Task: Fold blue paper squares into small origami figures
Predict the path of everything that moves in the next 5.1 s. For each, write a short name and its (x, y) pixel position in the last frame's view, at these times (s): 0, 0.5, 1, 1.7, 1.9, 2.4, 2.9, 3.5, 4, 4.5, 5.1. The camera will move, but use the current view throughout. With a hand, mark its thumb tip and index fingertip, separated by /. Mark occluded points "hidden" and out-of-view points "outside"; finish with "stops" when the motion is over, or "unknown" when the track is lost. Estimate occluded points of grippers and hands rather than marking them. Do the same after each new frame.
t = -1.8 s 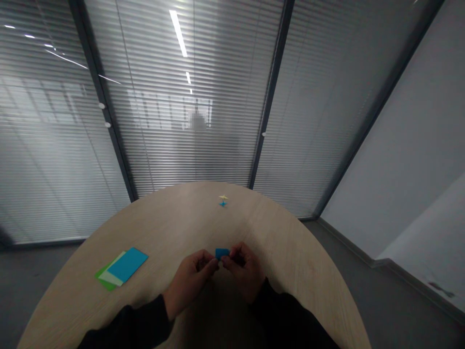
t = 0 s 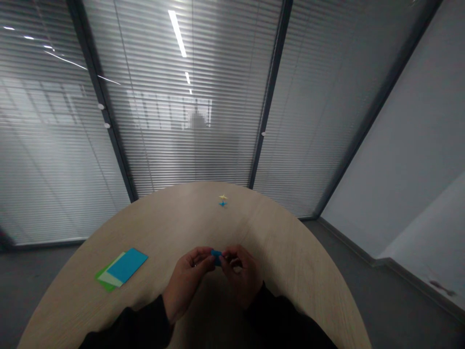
small folded blue paper: (217, 256) (215, 257) (216, 259) (216, 259) (216, 259) (216, 258) (217, 259) (217, 261) (218, 261) (219, 261) (220, 266)
left hand: (215, 257)/(216, 252) (213, 255)/(215, 255) (214, 256)/(215, 258) (214, 255)/(215, 258) (214, 255)/(214, 258) (213, 254)/(213, 257) (215, 257)/(215, 259) (216, 257)/(218, 261) (215, 256)/(217, 261) (219, 258)/(220, 264) (220, 261)/(221, 263)
right hand: (222, 256)/(222, 258) (221, 259)/(220, 258) (221, 260)/(216, 259) (222, 262)/(219, 262) (221, 262)/(219, 258) (223, 260)/(219, 258) (221, 263)/(218, 259) (222, 266)/(216, 265) (223, 267)/(214, 265) (220, 265)/(221, 259) (219, 265)/(221, 261)

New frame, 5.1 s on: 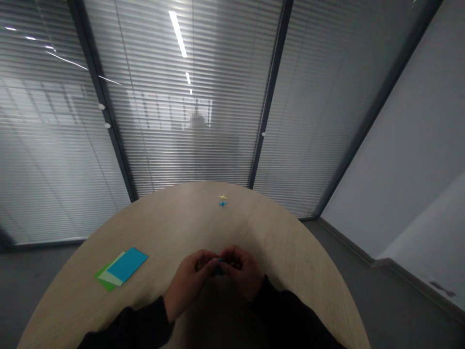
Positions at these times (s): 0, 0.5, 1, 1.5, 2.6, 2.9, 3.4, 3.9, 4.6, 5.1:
small folded blue paper: (219, 266) (217, 267) (220, 257) (217, 252) stops
left hand: (220, 260)/(221, 262) (219, 258)/(219, 268) (217, 256)/(217, 263) (215, 258)/(216, 264) (221, 264)/(220, 273) (221, 263)/(220, 273) (221, 264)/(219, 274) (221, 266)/(218, 277) (220, 265)/(218, 273) (218, 262)/(220, 268)
right hand: (219, 264)/(220, 260) (217, 263)/(220, 268) (224, 252)/(227, 252) (223, 260)/(222, 254) (223, 255)/(223, 261) (222, 255)/(223, 262) (224, 257)/(222, 261) (224, 254)/(221, 261) (224, 257)/(223, 260) (222, 256)/(224, 254)

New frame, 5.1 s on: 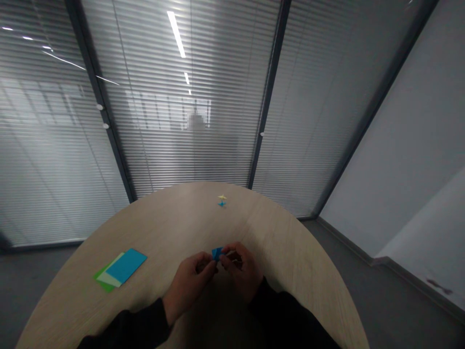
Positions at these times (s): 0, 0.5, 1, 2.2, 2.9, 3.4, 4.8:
right hand: (221, 256)/(223, 254) (223, 259)/(224, 260) (223, 259)/(224, 260) (221, 258)/(221, 255) (224, 266)/(218, 261) (221, 267)/(213, 268) (218, 259)/(220, 265)

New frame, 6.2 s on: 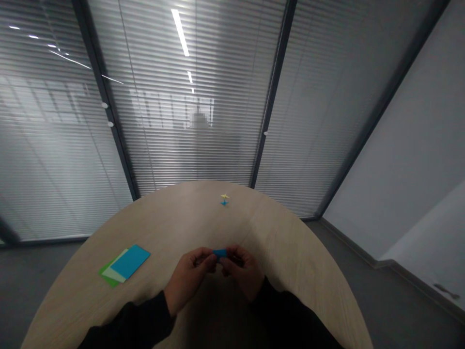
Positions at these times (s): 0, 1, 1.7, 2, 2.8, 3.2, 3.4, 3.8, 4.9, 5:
right hand: (220, 257)/(222, 257) (221, 261)/(222, 258) (220, 257)/(225, 258) (221, 256)/(226, 258) (222, 258)/(226, 259) (222, 255)/(233, 257) (221, 256)/(228, 256) (223, 252)/(225, 257) stops

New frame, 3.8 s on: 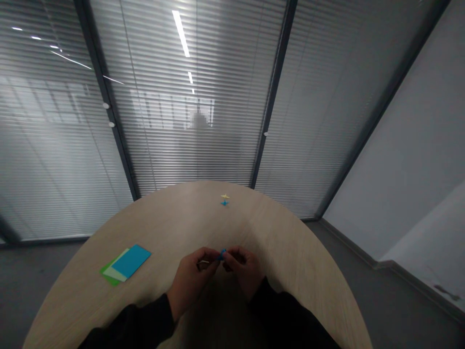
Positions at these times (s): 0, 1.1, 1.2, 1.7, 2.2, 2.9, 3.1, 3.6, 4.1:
left hand: (221, 261)/(223, 259) (220, 256)/(222, 257) (220, 256)/(221, 257) (218, 257)/(222, 258) (219, 256)/(217, 270) (213, 248)/(215, 261) (215, 250)/(218, 260) (217, 252)/(219, 263) (219, 257)/(221, 268)

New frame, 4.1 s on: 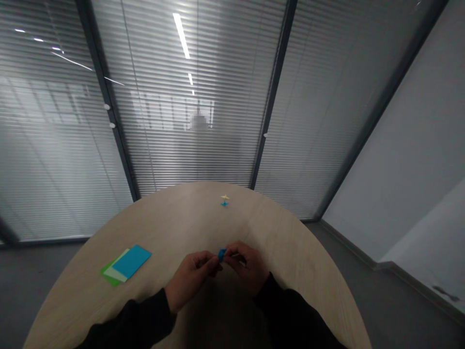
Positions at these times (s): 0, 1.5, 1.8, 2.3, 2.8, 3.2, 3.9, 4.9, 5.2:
left hand: (219, 257)/(221, 268) (222, 260)/(221, 271) (223, 260)/(222, 270) (223, 262)/(221, 274) (224, 264)/(222, 274) (226, 265)/(224, 276) (226, 269)/(224, 278) (217, 256)/(223, 263) (219, 255)/(225, 260)
right hand: (224, 258)/(225, 258) (220, 258)/(224, 265) (220, 259)/(225, 266) (222, 260)/(225, 266) (219, 264)/(222, 264) (222, 263)/(228, 271) (221, 260)/(226, 267) (228, 257)/(223, 246) (225, 261)/(224, 260)

